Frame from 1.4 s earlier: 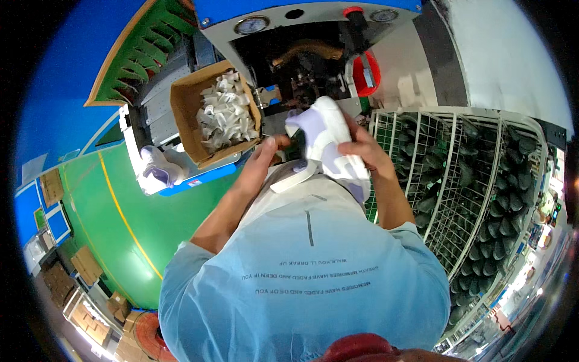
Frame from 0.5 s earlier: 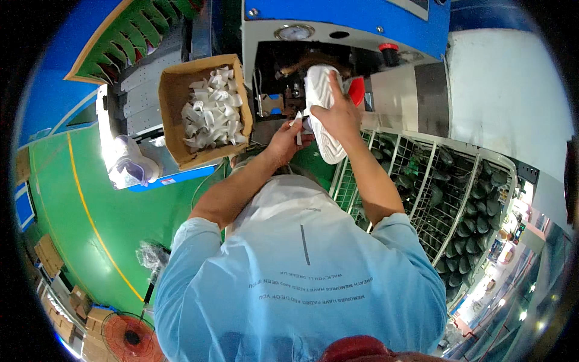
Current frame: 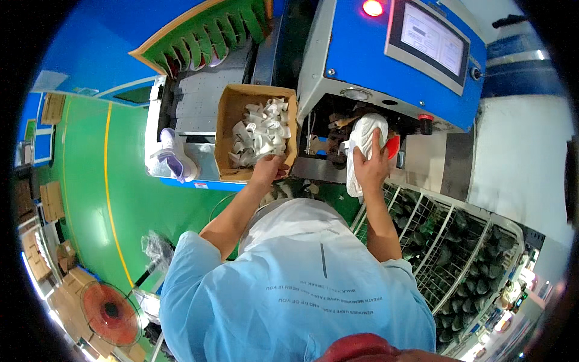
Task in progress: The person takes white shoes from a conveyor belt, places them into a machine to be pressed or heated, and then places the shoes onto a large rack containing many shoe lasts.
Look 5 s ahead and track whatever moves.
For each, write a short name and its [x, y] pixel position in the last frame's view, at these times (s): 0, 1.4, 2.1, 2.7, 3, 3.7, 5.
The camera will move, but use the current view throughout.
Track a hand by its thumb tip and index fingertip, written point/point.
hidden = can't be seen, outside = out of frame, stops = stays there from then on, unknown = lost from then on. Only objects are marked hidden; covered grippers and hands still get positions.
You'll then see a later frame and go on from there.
white and lavender sneaker: [365, 149] [327, 206] [284, 197] [188, 147] [189, 222] [203, 350] hidden
white and lavender sneaker: [174, 159] [174, 159] [174, 159] [168, 153] [172, 226] [195, 350] hidden
white and lavender sneaker: hidden hidden hidden [210, 74] [210, 74] [210, 74] [223, 86]
left hand: [284, 155]/[287, 160] [316, 188]/[313, 187] [246, 191]/[248, 176] [196, 172]/[188, 169] [195, 242]/[188, 239] [200, 256]/[201, 256] [218, 109]/[211, 87]
right hand: [358, 149]/[378, 129] [424, 273]/[428, 282] [432, 251]/[438, 258] [376, 172]/[382, 159] [355, 148]/[358, 132] [372, 99]/[380, 83] [317, 111]/[353, 83]

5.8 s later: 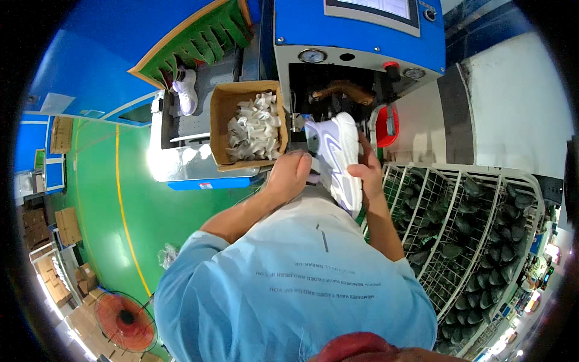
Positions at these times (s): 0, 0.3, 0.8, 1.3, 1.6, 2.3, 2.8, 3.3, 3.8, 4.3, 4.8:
white and lavender sneaker: [337, 161] [355, 168] [363, 157] [344, 122] [347, 118] [330, 180] [305, 182] [330, 190] [346, 195] [216, 135] [177, 159]
dark green shoe last: [312, 145] [331, 163] [350, 139] [348, 138] [346, 138] [344, 137] [338, 139] [441, 277] [446, 267] hidden hidden
small white plastic insert: hidden hidden [335, 164] [329, 148] [270, 132] hidden hidden hidden hidden hidden hidden
left hand: [310, 159]/[306, 160] [313, 145]/[327, 156] [332, 170]/[333, 162] [327, 142]/[332, 146] [273, 133]/[276, 136] [325, 149]/[341, 175] [300, 167]/[305, 171] [322, 172]/[323, 174] [339, 177]/[337, 179] [179, 154]/[186, 141] [192, 158]/[187, 164]
right hand: [351, 166]/[359, 129] [372, 177]/[363, 147] [371, 151]/[379, 138] [336, 127]/[359, 98] [340, 128]/[360, 101] [323, 210]/[336, 179] [337, 154]/[345, 145] [439, 274]/[436, 282] [442, 259]/[445, 266] [423, 175]/[424, 170] [280, 47]/[293, 28]

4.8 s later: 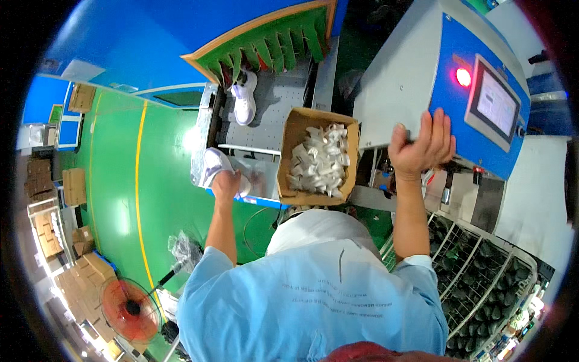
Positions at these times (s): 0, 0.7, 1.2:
white and lavender sneaker: [244, 98] [257, 104] [378, 219]
dark green shoe last: hidden [240, 92] [354, 196]
left hand: [239, 174]/[232, 178] [248, 108]/[249, 104] [353, 242]/[362, 208]
right hand: [406, 124]/[426, 111] [408, 133]/[428, 120] [391, 219]/[380, 195]

